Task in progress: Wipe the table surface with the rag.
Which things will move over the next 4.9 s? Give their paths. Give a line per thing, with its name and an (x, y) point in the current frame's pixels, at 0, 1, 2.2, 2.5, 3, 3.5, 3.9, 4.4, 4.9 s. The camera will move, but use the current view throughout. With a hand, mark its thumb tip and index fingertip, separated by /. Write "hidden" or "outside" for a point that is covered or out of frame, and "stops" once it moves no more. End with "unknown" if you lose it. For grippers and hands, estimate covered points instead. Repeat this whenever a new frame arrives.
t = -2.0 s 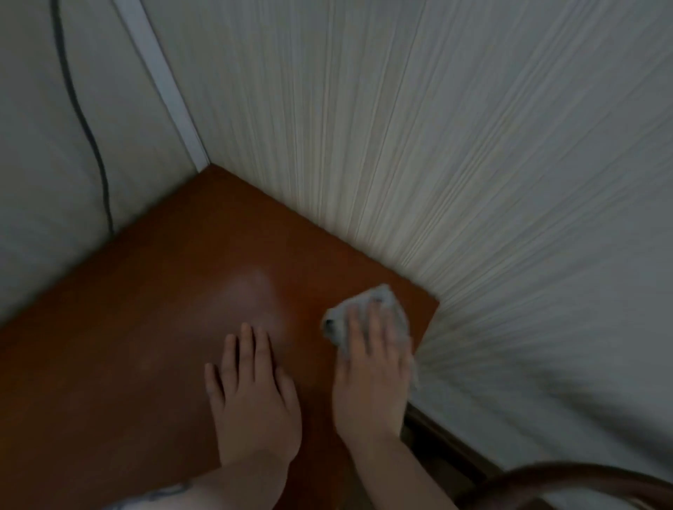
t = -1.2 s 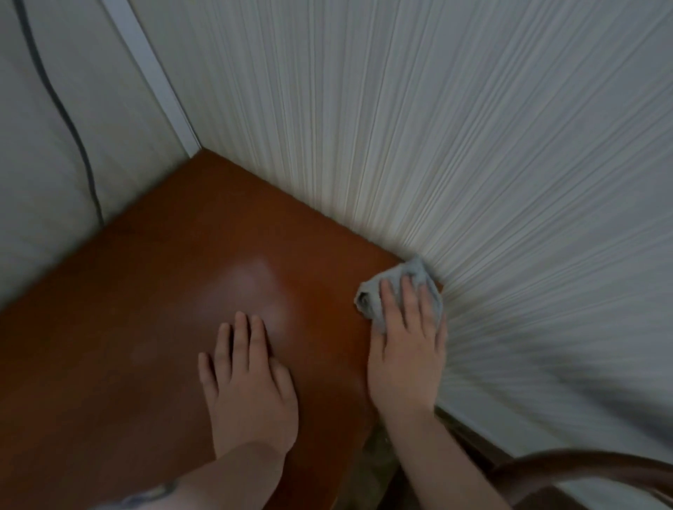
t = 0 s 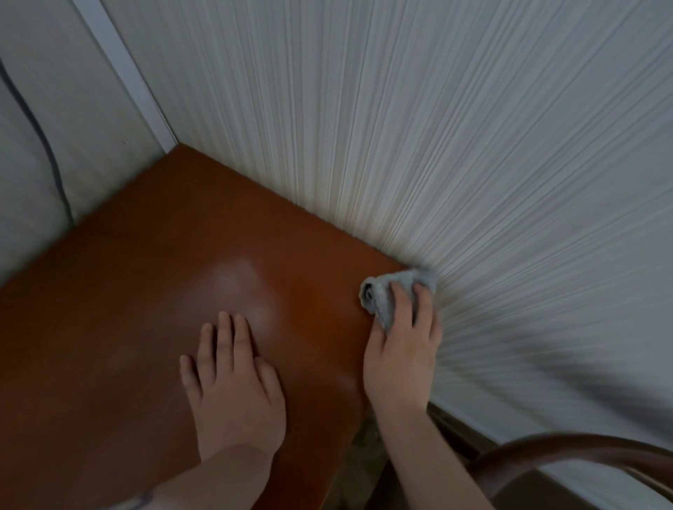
gray cleaning rag: (396, 293) (283, 367) (101, 433) outside outside outside outside outside outside
left hand: (262, 354)/(240, 315) (170, 420)/(161, 362) outside outside outside unknown
right hand: (379, 326)/(393, 288) (261, 417)/(261, 355) (93, 487)/(92, 421) outside outside outside outside outside outside

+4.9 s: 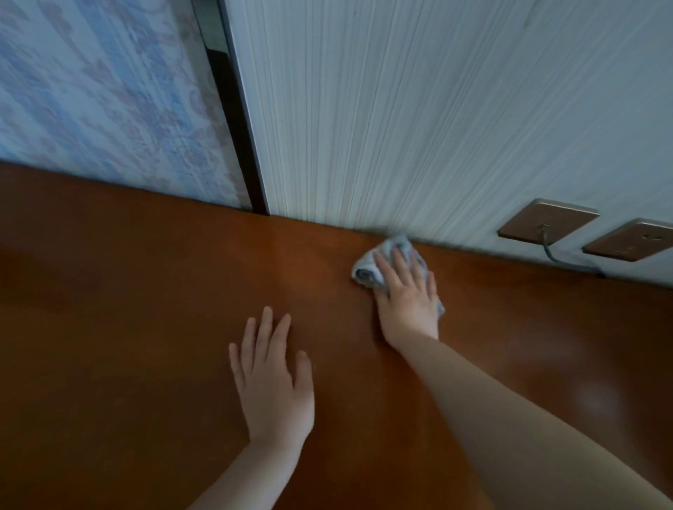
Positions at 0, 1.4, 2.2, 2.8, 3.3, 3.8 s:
gray cleaning rag: (392, 268) (506, 315) (644, 311) outside outside outside
left hand: (298, 346)/(285, 312) (413, 320)/(407, 289) (600, 315)/(587, 289) (623, 328)/(596, 300) stops
right hand: (376, 285)/(377, 252) (489, 326)/(492, 292) (635, 324)/(623, 293) outside outside outside

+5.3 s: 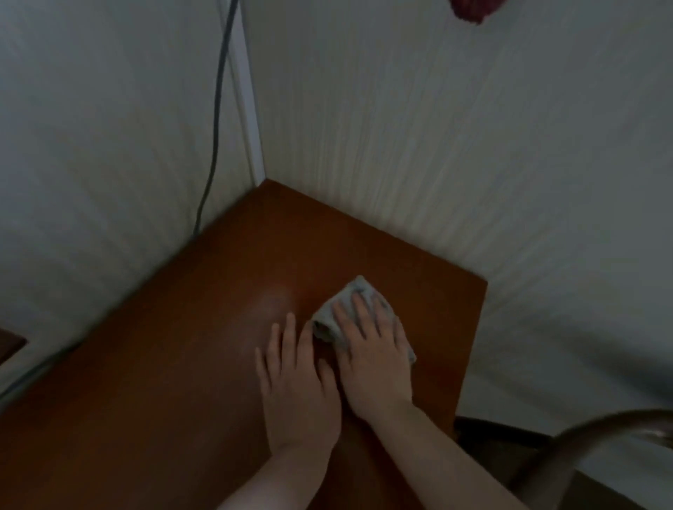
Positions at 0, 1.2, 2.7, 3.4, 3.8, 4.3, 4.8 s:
gray cleaning rag: (356, 314) (443, 308) outside outside outside hidden hidden
left hand: (320, 354)/(308, 323) (307, 355)/(298, 323) outside unknown
right hand: (338, 340)/(338, 303) (425, 319)/(438, 288) outside outside outside unknown

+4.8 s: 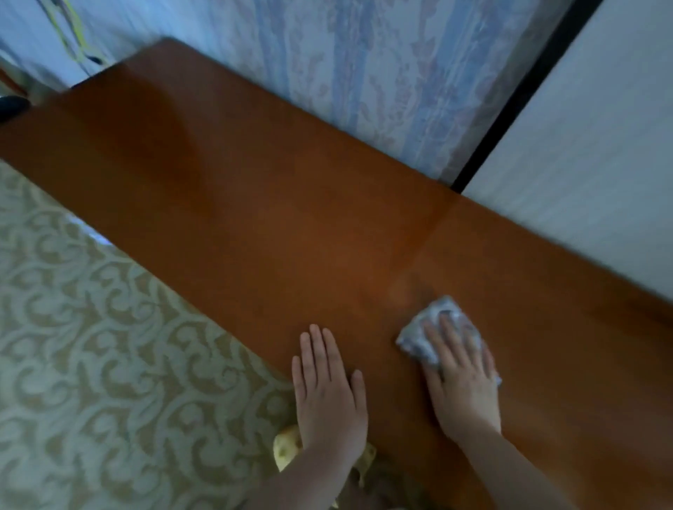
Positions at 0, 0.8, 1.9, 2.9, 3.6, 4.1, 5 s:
gray cleaning rag: (442, 334) (448, 274) (317, 271) (257, 230) (303, 202) (353, 207) (264, 217)
left hand: (353, 367)/(322, 335) (357, 372)/(325, 335) (257, 313)/(216, 290) (194, 200)/(163, 177) (194, 204)/(170, 184) (194, 201)/(168, 181) (198, 210)/(179, 197)
right hand: (428, 355)/(428, 320) (423, 284)/(435, 254) (299, 294)/(306, 257) (240, 251)/(251, 220) (284, 222)/(295, 196) (334, 221)/(352, 199) (255, 242)/(253, 211)

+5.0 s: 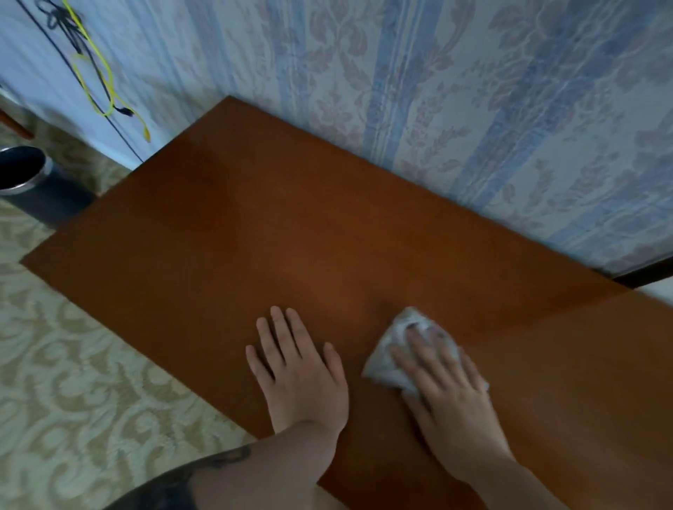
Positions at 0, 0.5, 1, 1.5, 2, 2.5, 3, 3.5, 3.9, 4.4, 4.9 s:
gray cleaning rag: (413, 352) (418, 341) (325, 341) (264, 326) (180, 291) (127, 238) (161, 231) (198, 302) (180, 199) (233, 210) (228, 145)
left hand: (324, 345)/(287, 320) (311, 350)/(293, 314) (212, 337)/(201, 288) (171, 324)/(170, 294) (97, 291)/(96, 256) (59, 265)/(64, 236) (87, 277)/(105, 245) (121, 267)/(126, 232) (122, 264)/(120, 228) (156, 202)/(147, 166) (156, 184)/(161, 161)
right hand: (407, 388)/(397, 343) (402, 370)/(405, 332) (310, 373)/(323, 338) (256, 355)/(260, 314) (179, 311)/(180, 274) (124, 255)/(124, 222) (160, 246)/(173, 210) (182, 334)/(202, 292) (165, 213)/(186, 179) (212, 218)/(243, 192) (207, 155)/(230, 132)

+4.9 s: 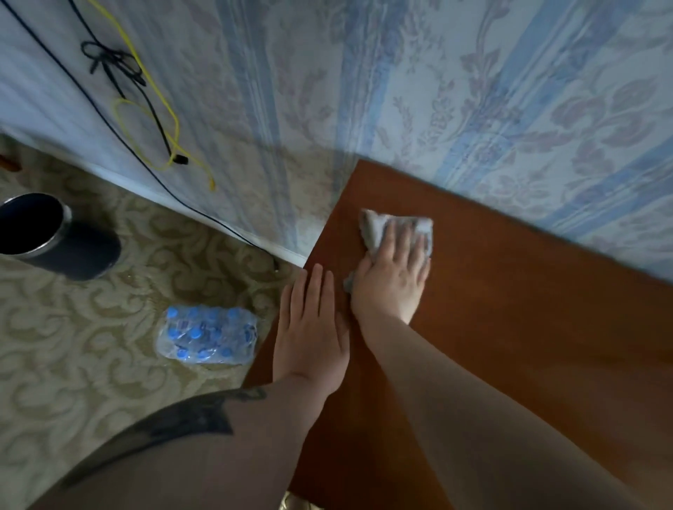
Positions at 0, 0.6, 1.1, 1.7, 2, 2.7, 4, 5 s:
gray cleaning rag: (395, 237) (362, 202) (388, 186) (335, 227) (366, 193) (428, 362) (451, 387) (315, 274)
left hand: (339, 308)/(323, 269) (337, 311)/(320, 278) (337, 310)/(321, 277) (337, 311)/(320, 280) (336, 311)/(320, 278) (337, 310)/(330, 276) (395, 410)/(409, 372) (352, 439)/(355, 367)
right hand: (371, 252)/(394, 218) (351, 228)/(355, 190) (375, 208)/(384, 170) (338, 247)/(328, 209) (354, 212)/(360, 177) (422, 398)/(424, 347) (431, 422)/(441, 370) (312, 296)/(315, 263)

